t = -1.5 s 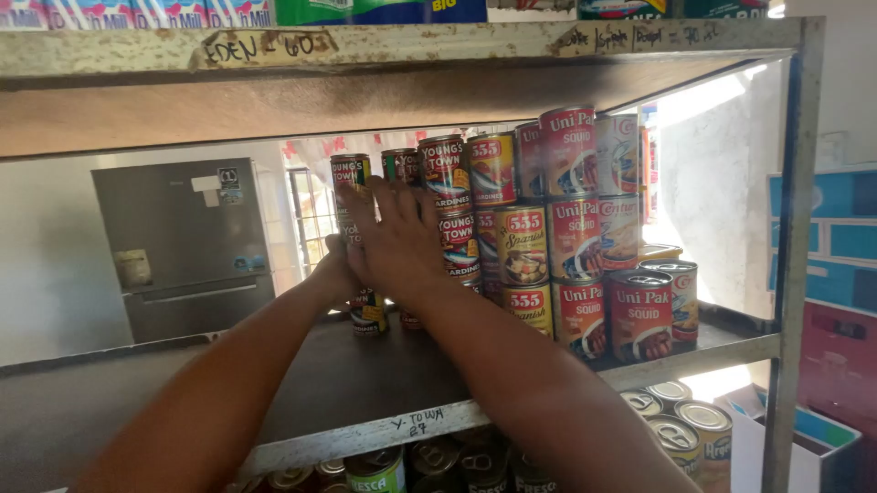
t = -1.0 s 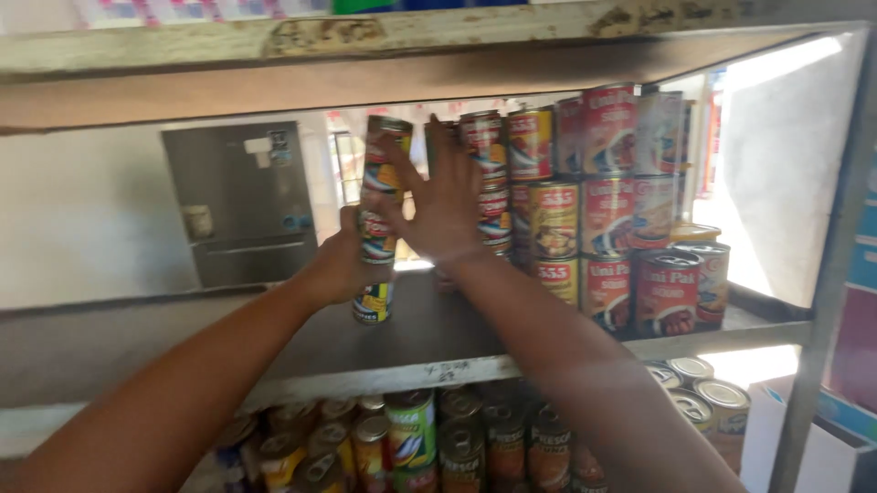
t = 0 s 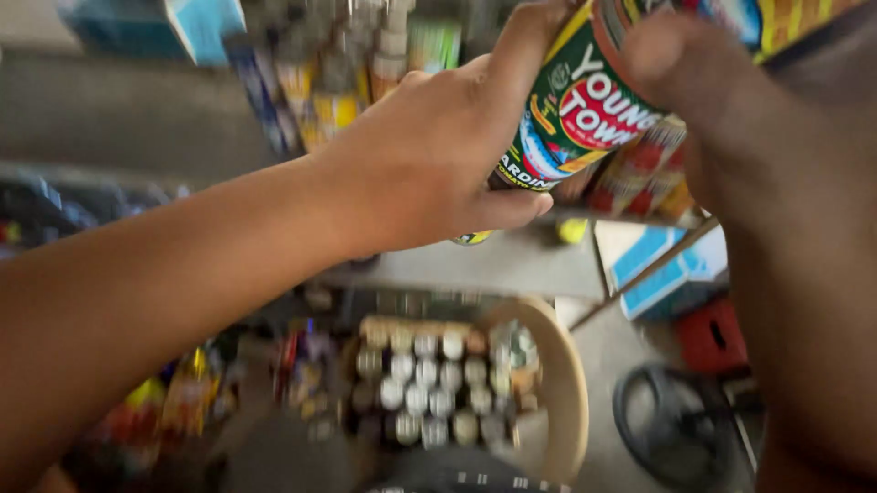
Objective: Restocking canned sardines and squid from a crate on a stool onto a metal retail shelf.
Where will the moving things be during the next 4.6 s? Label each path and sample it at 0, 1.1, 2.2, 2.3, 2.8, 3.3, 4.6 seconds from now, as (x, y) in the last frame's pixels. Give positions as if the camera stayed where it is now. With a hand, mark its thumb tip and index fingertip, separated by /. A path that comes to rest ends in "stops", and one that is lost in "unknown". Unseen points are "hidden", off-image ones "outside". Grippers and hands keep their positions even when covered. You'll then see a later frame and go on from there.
green Young's Town sardine can: (754, 21) (530, 330) (522, 351) (514, 349) (483, 349) (475, 351) (463, 341)
green Young's Town sardine can: (582, 110) (499, 359) (498, 386) (493, 386) (464, 381) (461, 387) (490, 339)
green Young's Town sardine can: (477, 233) (424, 349) (403, 335) (390, 349) (382, 386) (388, 390) (377, 377)
left hand: (536, 208)/outside (438, 359)/(427, 331) (421, 345)/(412, 322) (406, 355)/(396, 329) (396, 390)/(386, 370) (407, 390)/(399, 357) (462, 357)/(460, 320)
right hand: (633, 32)/outside (496, 358)/(532, 322) (496, 381)/(527, 343) (491, 381)/(520, 341) (458, 378)/(490, 336) (454, 384)/(487, 339) (477, 355)/(492, 314)

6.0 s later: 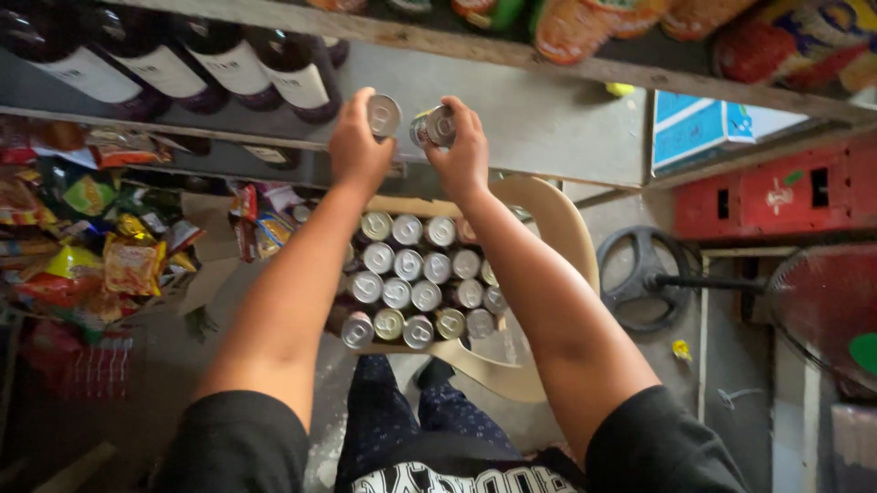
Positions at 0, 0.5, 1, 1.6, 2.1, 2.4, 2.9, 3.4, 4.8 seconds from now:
green Young's Town sardine can: (381, 116) (378, 98) stops
green Young's Town sardine can: (434, 126) (401, 89) (417, 224) stops
left hand: (389, 134)/(367, 87) (390, 120)/(355, 66) (394, 162)/(412, 139) unknown
right hand: (426, 143)/(445, 97) (408, 122)/(423, 68) (404, 161)/(390, 118) unknown

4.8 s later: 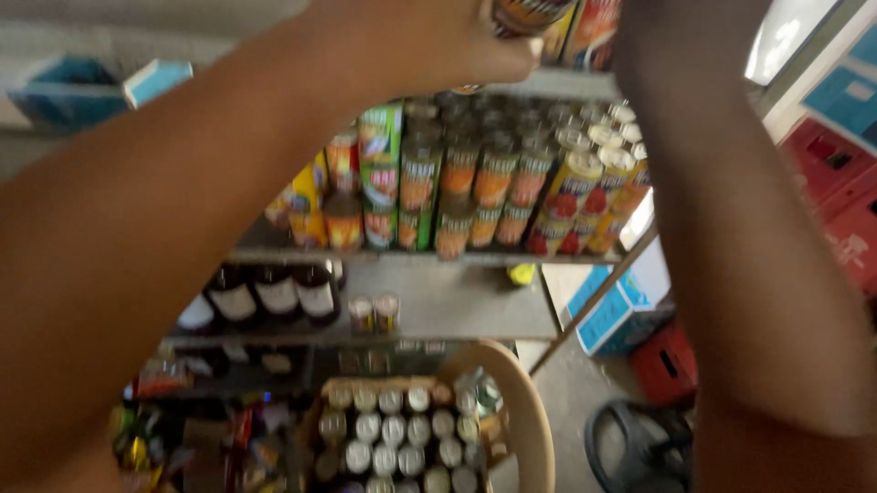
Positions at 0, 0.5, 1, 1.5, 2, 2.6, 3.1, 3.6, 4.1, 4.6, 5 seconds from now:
green Young's Town sardine can: (362, 314) (362, 314) (362, 314) (362, 314) (362, 314) (362, 314) (381, 254) (371, 230) (371, 226) (353, 256) (353, 256)
green Young's Town sardine can: (386, 312) (386, 312) (386, 312) (386, 312) hidden hidden (400, 256) (395, 233) (395, 230) (373, 270) (373, 270)
red Young's Town sardine can: hidden (543, 256) (488, 322) (488, 292) (473, 258) (462, 247) (472, 264) (436, 251) (425, 247) (428, 257) (441, 299)
red Young's Town sardine can: (532, 14) (503, 247) (455, 335) (456, 307) (453, 277) (446, 269) (434, 227) stops
red Young's Town sardine can: (473, 82) (459, 294) (440, 346) (404, 293) (418, 263) (426, 259) (412, 231) stops
left hand: (538, 65)/(526, 24) (476, 298)/(472, 199) (447, 357)/(447, 312) (417, 305)/(401, 275) (428, 278)/(416, 259) (430, 274)/(423, 254) (405, 289)/(387, 247) (403, 255)/(385, 227) (398, 262)/(382, 226) (413, 291)/(420, 261) (461, 201)/(486, 173)

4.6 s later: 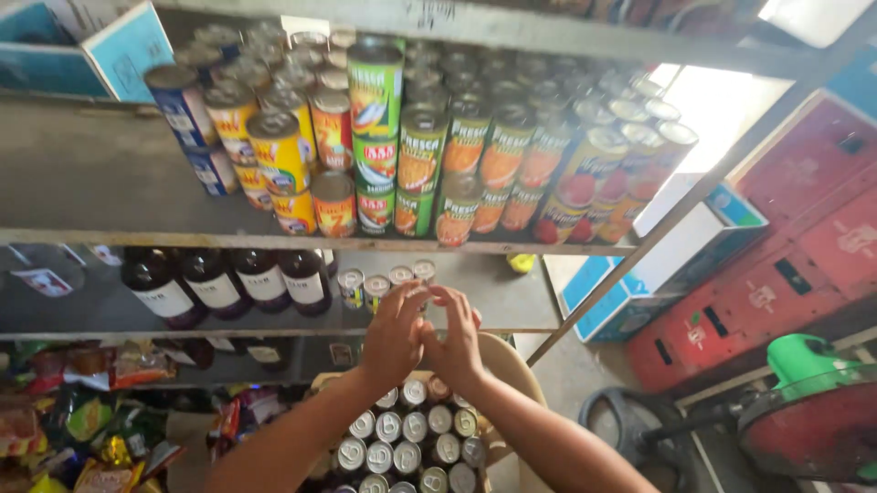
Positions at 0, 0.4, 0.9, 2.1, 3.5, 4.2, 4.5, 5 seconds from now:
red Young's Town sardine can: (423, 281) (417, 301) stops
red Young's Town sardine can: hidden outside outside outside outside outside outside (655, 219)
left hand: (419, 321)/(425, 289) (478, 242)/(510, 211) outside outside outside outside outside (600, 173)/outside
right hand: (425, 327)/(433, 288) (492, 242)/(494, 188) outside outside outside outside outside outside

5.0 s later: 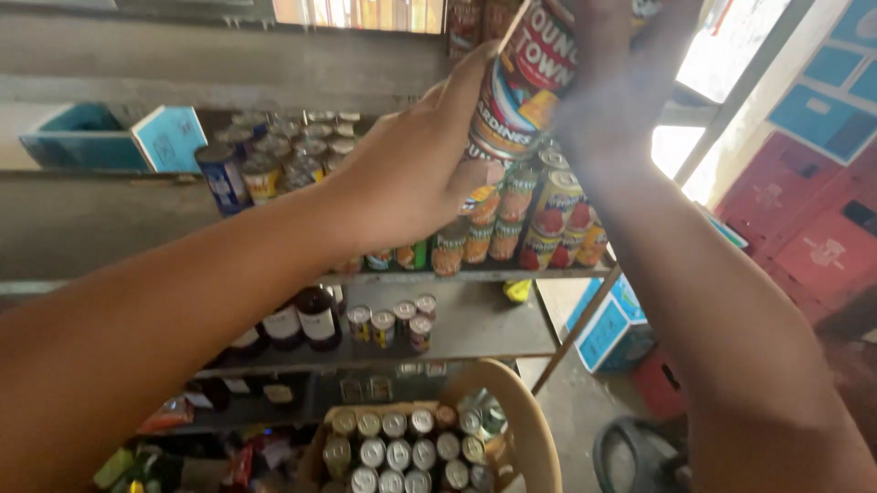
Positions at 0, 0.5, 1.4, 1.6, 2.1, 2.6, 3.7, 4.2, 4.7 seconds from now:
red Young's Town sardine can: (617, 11) (544, 213) (440, 314) (416, 302) (390, 304) (421, 316) (435, 292) (417, 309) (417, 309)
red Young's Town sardine can: (528, 79) (476, 279) (409, 326) (395, 310) (383, 318) (383, 300) (383, 287) (369, 314) (369, 314)
red Young's Town sardine can: (482, 185) (441, 330) (364, 311) (359, 301) (362, 299) (353, 300) (354, 280) (343, 312) (343, 312)
left hand: (488, 172)/(483, 38) (451, 328)/(447, 247) (374, 323)/(352, 297) (370, 313)/(345, 288) (369, 309)/(346, 287) (386, 334)/(365, 305) (405, 324)/(403, 288) (426, 360)/(428, 323) (467, 286)/(476, 226)
right hand: (593, 12)/outside (496, 271)/(512, 229) (413, 332)/(424, 316) (391, 317)/(404, 301) (374, 314)/(396, 290) (389, 315)/(425, 298) (422, 312)/(449, 284) (416, 344)/(429, 316) (429, 280)/(433, 249)

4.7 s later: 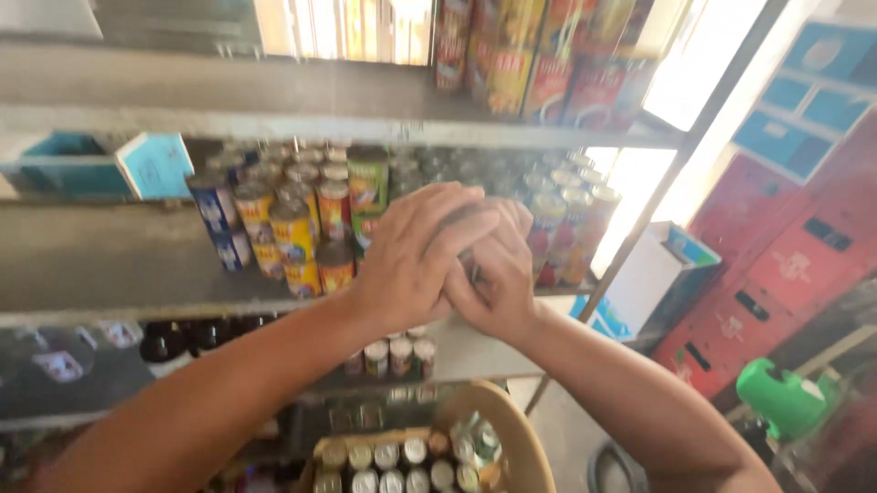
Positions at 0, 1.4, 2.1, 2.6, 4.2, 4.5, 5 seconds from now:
red Young's Town sardine can: hidden outside outside outside (617, 103) (577, 263) (469, 339)
red Young's Town sardine can: (456, 11) hidden hidden outside (516, 151) (492, 289) (432, 359)
red Young's Town sardine can: (451, 60) hidden hidden (441, 76) (454, 206) (445, 322) (390, 354)
left hand: (476, 264)/(484, 211) (469, 50)/(476, 11) (471, 79)/(469, 69) (461, 53)/(446, 22) (448, 220)/(454, 90) (457, 338)/(458, 249) (403, 375)/(386, 337)
right hand: (445, 262)/(449, 236) outside outside outside (541, 143)/(553, 122) (538, 297)/(559, 267) (441, 368)/(456, 334)

